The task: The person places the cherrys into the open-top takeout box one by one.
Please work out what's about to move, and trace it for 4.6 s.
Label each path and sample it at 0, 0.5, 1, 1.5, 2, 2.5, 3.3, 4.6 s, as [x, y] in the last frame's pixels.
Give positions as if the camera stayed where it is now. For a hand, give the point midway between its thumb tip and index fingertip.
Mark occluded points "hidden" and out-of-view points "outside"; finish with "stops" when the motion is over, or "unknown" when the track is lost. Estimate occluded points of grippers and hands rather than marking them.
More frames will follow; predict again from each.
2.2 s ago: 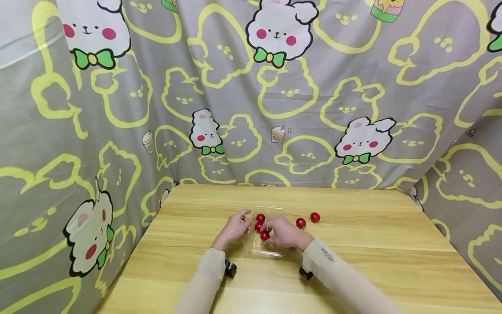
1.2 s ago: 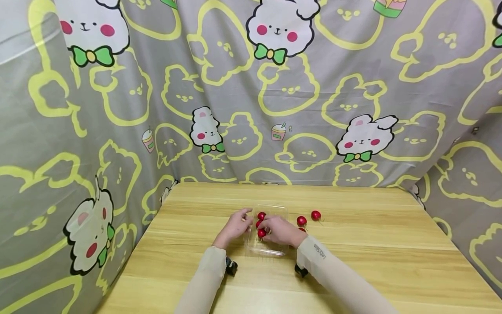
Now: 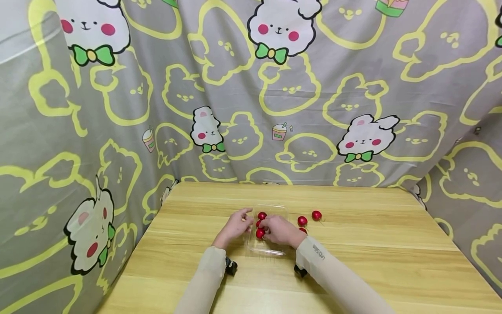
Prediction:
red cherry: hidden hidden hidden hidden hidden [314, 260] [314, 260] [310, 249]
right hand: [262, 235] [261, 237] [260, 239] [260, 238] [265, 230] [285, 223] [308, 250] [310, 254]

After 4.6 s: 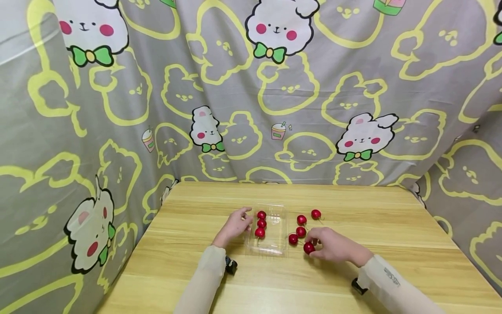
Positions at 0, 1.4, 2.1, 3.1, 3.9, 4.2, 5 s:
red cherry: [309, 248] [293, 232] [278, 229] [268, 240] [265, 241] [264, 242] [260, 241]
right hand: [309, 253] [291, 235] [277, 233] [267, 243] [265, 244] [265, 244] [261, 244]

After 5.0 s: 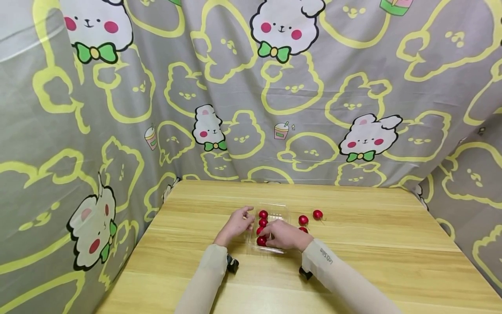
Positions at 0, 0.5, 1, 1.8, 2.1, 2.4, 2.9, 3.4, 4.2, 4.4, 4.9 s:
right hand: [263, 243] [262, 244] [261, 244] [267, 237] [279, 226] [296, 215] [317, 209] [320, 213] [316, 215] stops

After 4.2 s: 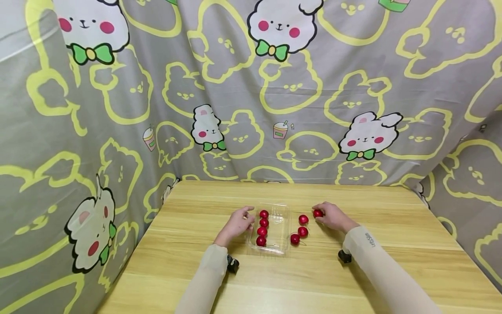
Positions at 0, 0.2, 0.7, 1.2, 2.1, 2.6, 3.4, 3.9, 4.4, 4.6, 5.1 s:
red cherry: [318, 214] [318, 214] [319, 214] [316, 211] [299, 208] [287, 212] [277, 215] stops
right hand: [316, 215] [316, 216] [317, 216] [315, 214] [297, 210] [285, 216] [275, 217] [275, 220] stops

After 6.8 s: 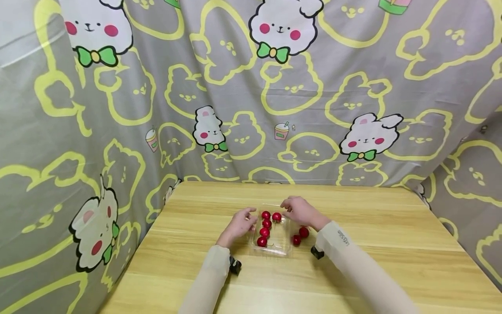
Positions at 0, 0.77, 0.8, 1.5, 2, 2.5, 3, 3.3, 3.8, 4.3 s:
red cherry: [305, 219] [305, 219] [305, 219] [304, 220] [307, 218] [312, 212] [309, 209] [303, 207] [290, 210] [281, 215]
right hand: [283, 212] [305, 217] [305, 218] [303, 222] [306, 220] [312, 214] [309, 211] [301, 210] [288, 212] [278, 220]

